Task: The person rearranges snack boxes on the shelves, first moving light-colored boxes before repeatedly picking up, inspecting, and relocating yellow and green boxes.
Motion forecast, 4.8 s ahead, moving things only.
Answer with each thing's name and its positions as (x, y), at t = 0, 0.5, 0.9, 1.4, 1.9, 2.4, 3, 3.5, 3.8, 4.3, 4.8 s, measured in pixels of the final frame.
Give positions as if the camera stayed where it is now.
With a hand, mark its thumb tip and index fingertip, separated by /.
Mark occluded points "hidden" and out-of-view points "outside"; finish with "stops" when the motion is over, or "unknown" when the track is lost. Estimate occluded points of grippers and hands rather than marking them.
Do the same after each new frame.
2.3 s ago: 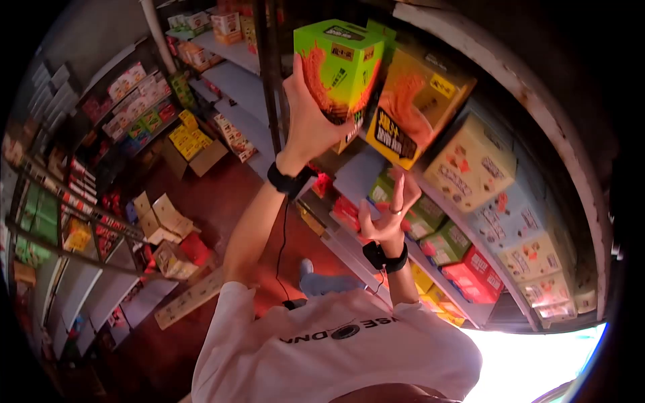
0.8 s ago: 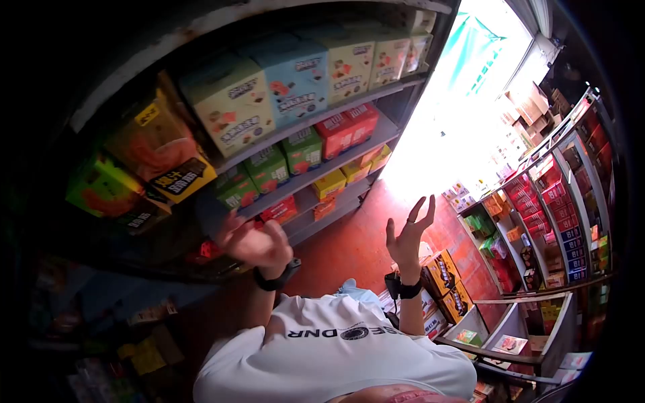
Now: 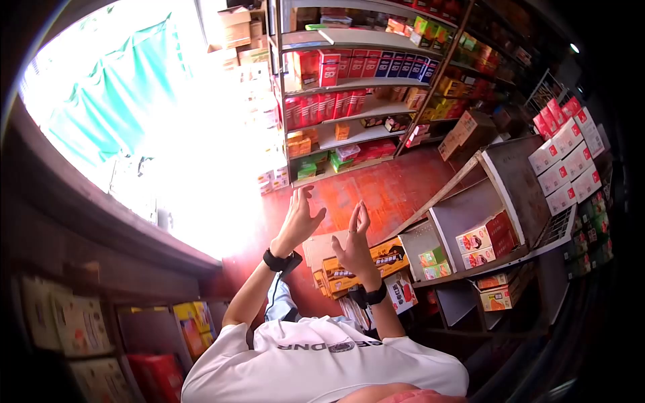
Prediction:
green snack box: hidden (423, 31) (423, 31) (423, 31) (426, 31) (423, 29) (401, 74) (352, 101) (278, 142) (176, 299) outside
left hand: (324, 211)/(311, 187) (358, 128)/(357, 114) (409, 85)/(407, 79) (430, 45)/(419, 35) (426, 38)/(414, 24) (430, 38)/(418, 21) (419, 79)/(409, 74) (380, 103)/(371, 116) (306, 131)/(299, 162) (228, 279)/(229, 321) outside
right hand: (335, 236)/(361, 203) (358, 150)/(384, 132) (399, 110)/(419, 102) (449, 69)/(454, 66) (441, 43)/(445, 38) (426, 47)/(422, 40) (408, 86)/(394, 73) (369, 108)/(335, 92) (305, 137)/(259, 116) (234, 276)/(233, 288) outside

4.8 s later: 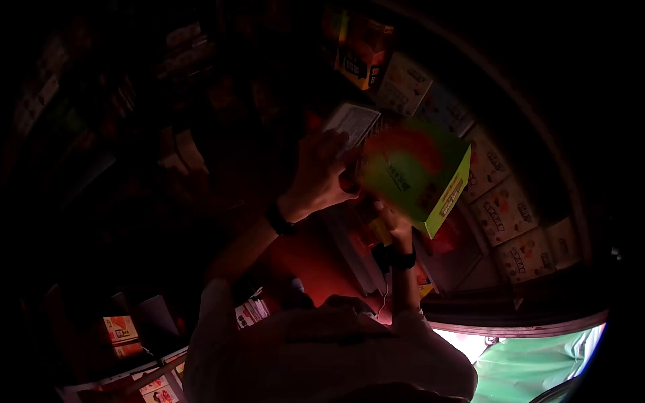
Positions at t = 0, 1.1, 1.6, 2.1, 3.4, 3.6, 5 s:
green snack box: (408, 171) (304, 8) (344, 7) hidden hidden hidden hidden
left hand: (359, 187)/(357, 149) (307, 29)/(290, 15) (348, 27)/(331, 9) (353, 26)/(344, 12) outside outside unknown
right hand: (377, 210)/(378, 192) (282, 40)/(308, 20) (284, 51)/(301, 32) (299, 80)/(318, 62) outside outside unknown

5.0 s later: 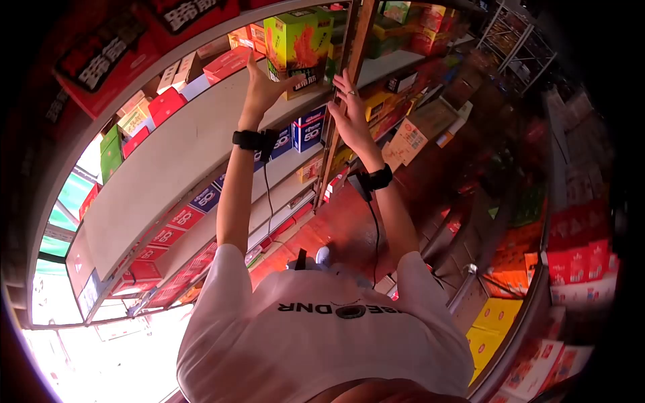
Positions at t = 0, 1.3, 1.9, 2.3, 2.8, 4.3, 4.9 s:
green snack box: (299, 50) (209, 270) outside outside hidden hidden hidden
left hand: (304, 78)/(252, 52) (266, 275)/(202, 302) outside outside outside unknown
right hand: (331, 102)/(348, 69) (258, 266)/(212, 247) outside outside unknown

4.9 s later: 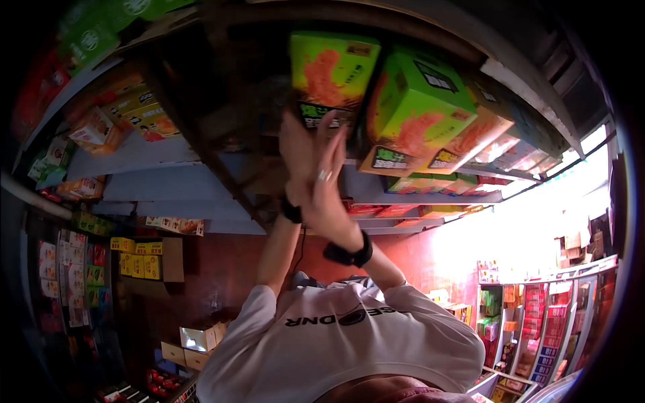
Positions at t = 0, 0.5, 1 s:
green snack box: (330, 79) (522, 174) hidden
left hand: (327, 116)/(295, 107) (528, 317)/(543, 308) (552, 331)/(559, 325)
right hand: (303, 178)/(335, 131) (465, 285)/(501, 276) (518, 316)/(531, 329)

